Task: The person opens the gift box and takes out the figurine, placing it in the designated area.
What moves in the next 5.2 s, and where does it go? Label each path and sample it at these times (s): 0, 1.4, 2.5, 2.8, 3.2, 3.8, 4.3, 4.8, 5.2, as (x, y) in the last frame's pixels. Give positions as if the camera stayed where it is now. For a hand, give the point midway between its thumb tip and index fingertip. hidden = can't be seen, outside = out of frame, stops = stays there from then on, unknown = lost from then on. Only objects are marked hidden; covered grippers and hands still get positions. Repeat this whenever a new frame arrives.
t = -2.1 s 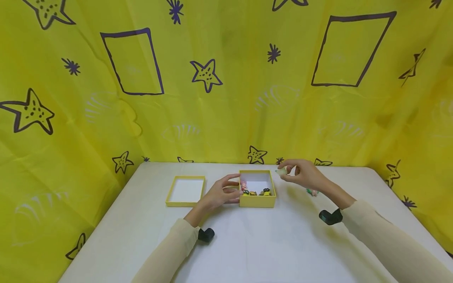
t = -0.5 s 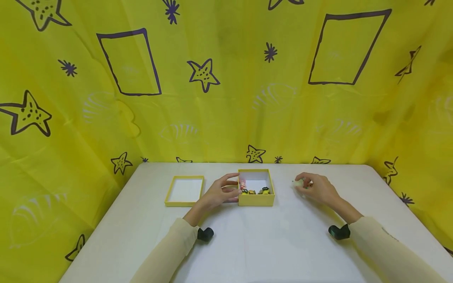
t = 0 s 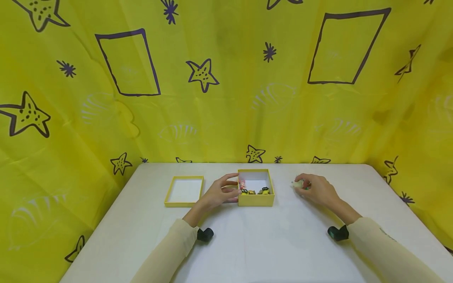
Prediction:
right hand: (300, 186) (301, 186) (300, 181) (297, 179) (291, 176) (278, 171) (266, 170) (257, 173) (252, 176)

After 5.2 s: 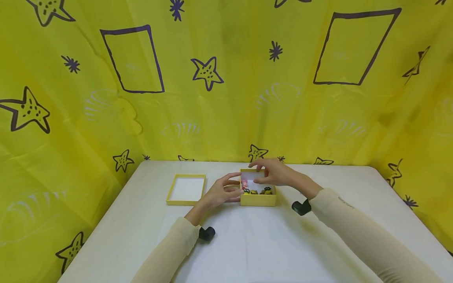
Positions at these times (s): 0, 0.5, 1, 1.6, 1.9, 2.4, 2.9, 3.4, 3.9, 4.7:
right hand: (255, 176) (250, 179) (249, 181) (248, 186) stops

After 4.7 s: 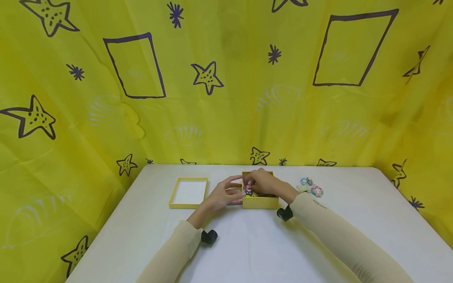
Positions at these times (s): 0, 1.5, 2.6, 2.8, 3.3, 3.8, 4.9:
pink and red figurine: (248, 187) (259, 184) (282, 182) (287, 182) (298, 182) (314, 186) (329, 191)
right hand: (250, 188) (264, 181) (286, 179) (291, 179) (302, 179) (317, 181) (331, 188)

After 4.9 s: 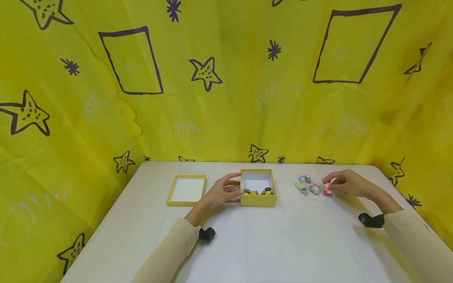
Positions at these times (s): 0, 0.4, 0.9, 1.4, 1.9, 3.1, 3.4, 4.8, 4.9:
right hand: (330, 186) (330, 187) (328, 188) (327, 187) (328, 187) (315, 180) (307, 177) (270, 176) (269, 177)

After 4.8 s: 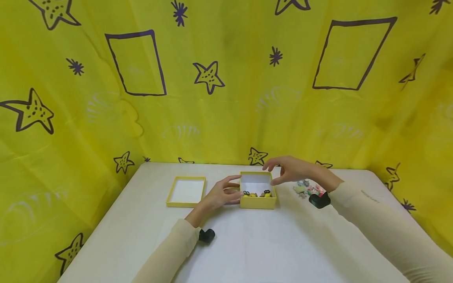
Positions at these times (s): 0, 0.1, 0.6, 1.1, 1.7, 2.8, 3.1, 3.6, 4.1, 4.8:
yellow and black bee figurine: (267, 194) (267, 194) (267, 194) (267, 194) (267, 194) (266, 193) (267, 193) (266, 192) (265, 190) (266, 181)
right hand: (270, 178) (269, 179) (265, 185) (264, 190) (266, 194) (269, 197) (270, 197) (270, 196) (267, 195) (267, 184)

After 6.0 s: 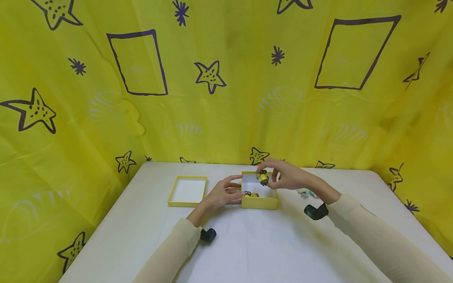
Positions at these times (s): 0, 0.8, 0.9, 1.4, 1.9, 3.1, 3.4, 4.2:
yellow and black bee figurine: (263, 178) (278, 182) (282, 183) (299, 186) (317, 192) (332, 206) stops
right hand: (266, 179) (282, 183) (285, 184) (302, 188) (320, 194) (336, 208) stops

